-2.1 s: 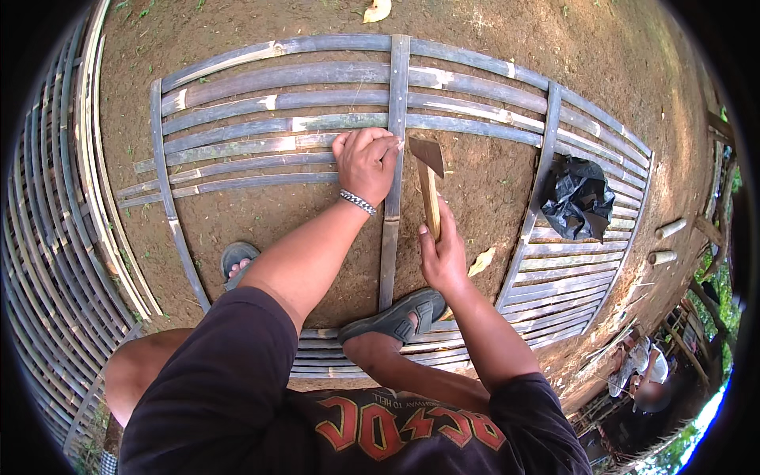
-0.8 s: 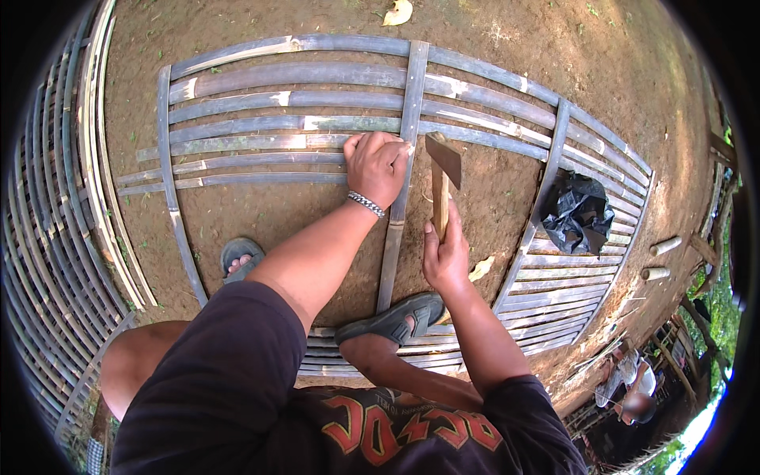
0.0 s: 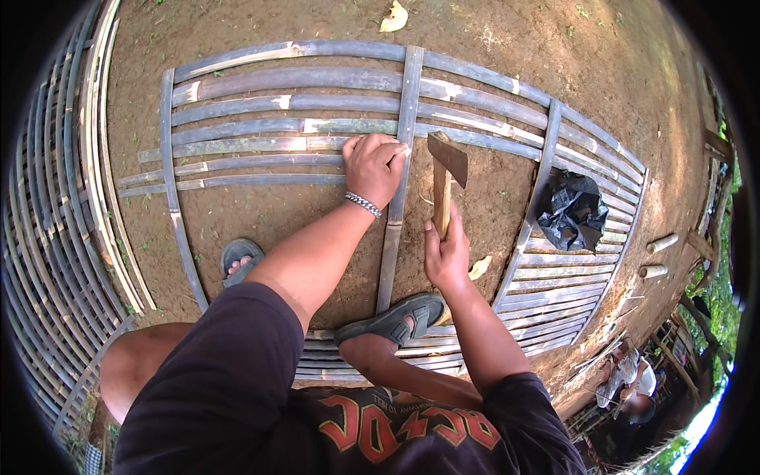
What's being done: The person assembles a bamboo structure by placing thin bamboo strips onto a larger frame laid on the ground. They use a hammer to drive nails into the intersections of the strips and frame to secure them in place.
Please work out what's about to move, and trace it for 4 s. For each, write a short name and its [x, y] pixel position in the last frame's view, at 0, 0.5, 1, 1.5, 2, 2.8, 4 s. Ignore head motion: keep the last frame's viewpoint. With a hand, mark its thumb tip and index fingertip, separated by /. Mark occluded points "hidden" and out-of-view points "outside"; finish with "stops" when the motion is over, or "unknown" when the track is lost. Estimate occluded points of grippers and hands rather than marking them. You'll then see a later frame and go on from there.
hatchet with wooden handle: [444, 183] [442, 180] [453, 200] [427, 186] [453, 196] [430, 192] [461, 213]
left hand: [401, 154]/[402, 149] [413, 87]/[416, 64] [435, 93]/[446, 67] stops
right hand: [431, 225]/[448, 194] [430, 230]/[445, 202] [431, 237]/[444, 208] [429, 231]/[440, 203] [431, 236]/[441, 207] [434, 230]/[437, 210] [438, 230]/[440, 221]

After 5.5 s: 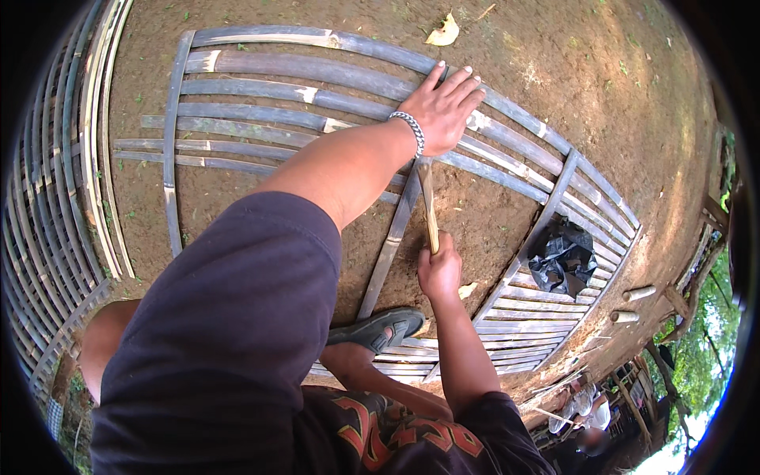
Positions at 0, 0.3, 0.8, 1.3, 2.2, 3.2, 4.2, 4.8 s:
hatchet with wooden handle: [429, 201] [434, 209] [458, 265] [455, 216] [477, 197] [460, 144] [464, 150] [442, 213]
left hand: [464, 116]/[479, 88] [463, 117]/[479, 88] [464, 114]/[478, 86] [465, 113]/[478, 85] [455, 113]/[468, 80] [369, 159]/[378, 147] [393, 119]/[392, 86] [406, 119]/[399, 86]
right hand: [429, 251]/[431, 243] [429, 254]/[431, 246] [434, 256]/[441, 253] [440, 246]/[445, 240] [430, 225]/[438, 225] [410, 178]/[422, 174] [414, 180]/[425, 179] [436, 245]/[446, 235]

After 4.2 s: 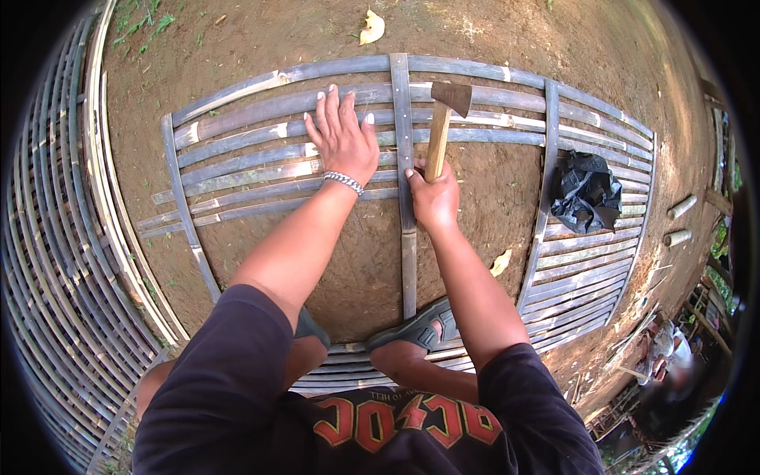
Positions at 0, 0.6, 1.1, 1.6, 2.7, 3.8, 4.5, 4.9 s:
hatchet with wooden handle: [442, 125] [447, 192] [478, 192] [531, 254] [554, 263] [460, 185] [493, 213] [493, 213]
right hand: [410, 171]/[421, 167] [454, 225]/[461, 213] [464, 217]/[470, 215] [464, 219]/[468, 220] [473, 213]/[471, 210] [468, 229]/[470, 223] [414, 197]/[427, 181] [405, 190]/[413, 176]

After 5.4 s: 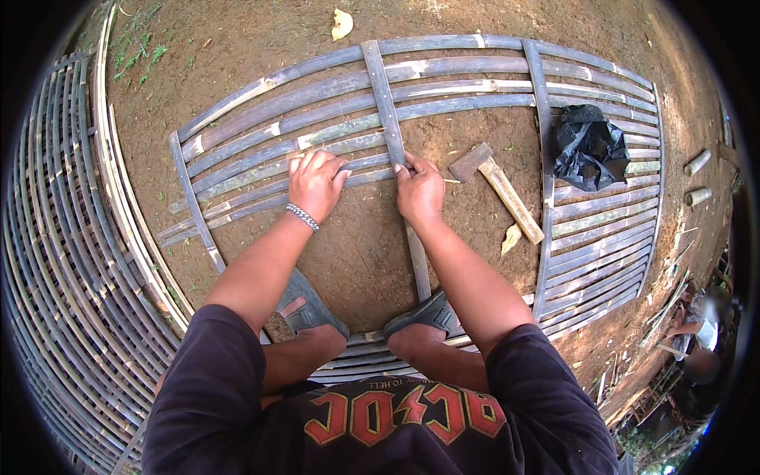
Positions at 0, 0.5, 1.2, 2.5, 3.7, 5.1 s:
small metal nail: hidden hidden hidden hidden [425, 197] [402, 170]
left hand: [346, 174]/[343, 163] [345, 175]/[341, 164] [344, 173]/[339, 160] [360, 177]/[357, 168] [361, 168]/[359, 159] [398, 172]/[396, 169]
right hand: [400, 168]/[406, 155] [398, 168]/[405, 156] [582, 144]/[580, 145] [591, 145]/[594, 144] [429, 200]/[433, 197] [422, 189]/[426, 177]

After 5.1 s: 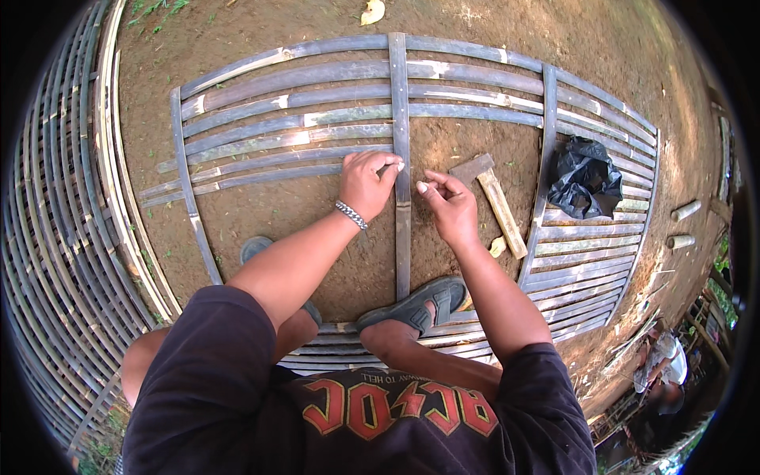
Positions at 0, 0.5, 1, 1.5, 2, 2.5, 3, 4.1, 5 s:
hatchet with wooden handle: [489, 191] [489, 191] [489, 189] [492, 188] [437, 180] [434, 183] [433, 183] [454, 189] [451, 187]
small metal nail: [401, 165] [405, 150] [406, 151] [407, 151] [408, 150] [404, 151] [404, 151] hidden hidden
left hand: [398, 166]/[395, 163] [401, 152]/[399, 148] [400, 154]/[399, 151] [402, 154]/[400, 152] [402, 153]/[399, 152] [399, 156]/[399, 154] [401, 155]/[399, 154] [438, 87]/[441, 58] [435, 90]/[441, 64]
right hand: [418, 187]/[423, 176] [427, 202]/[431, 193] [494, 222]/[501, 201] [500, 241]/[510, 220] [446, 231]/[453, 209] [445, 231]/[451, 211] [446, 228]/[454, 208] [450, 232]/[457, 215] [449, 225]/[454, 205]

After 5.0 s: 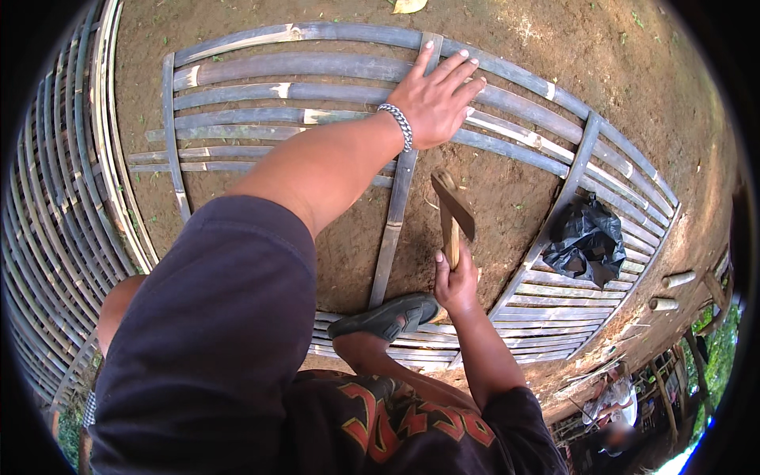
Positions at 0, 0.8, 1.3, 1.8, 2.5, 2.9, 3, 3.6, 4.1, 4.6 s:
hatchet with wooden handle: [450, 218] [428, 209] [445, 251] [429, 209] [431, 208] [425, 216] [410, 250] [400, 236] [414, 217] [363, 253]
right hand: [437, 254]/[449, 234] [434, 250]/[441, 234] [439, 257]/[443, 242] [443, 255]/[446, 239] [447, 256]/[451, 240] [447, 256]/[450, 240] [443, 258]/[444, 243] [438, 257]/[439, 241] [437, 262]/[441, 242] [418, 264]/[421, 250]

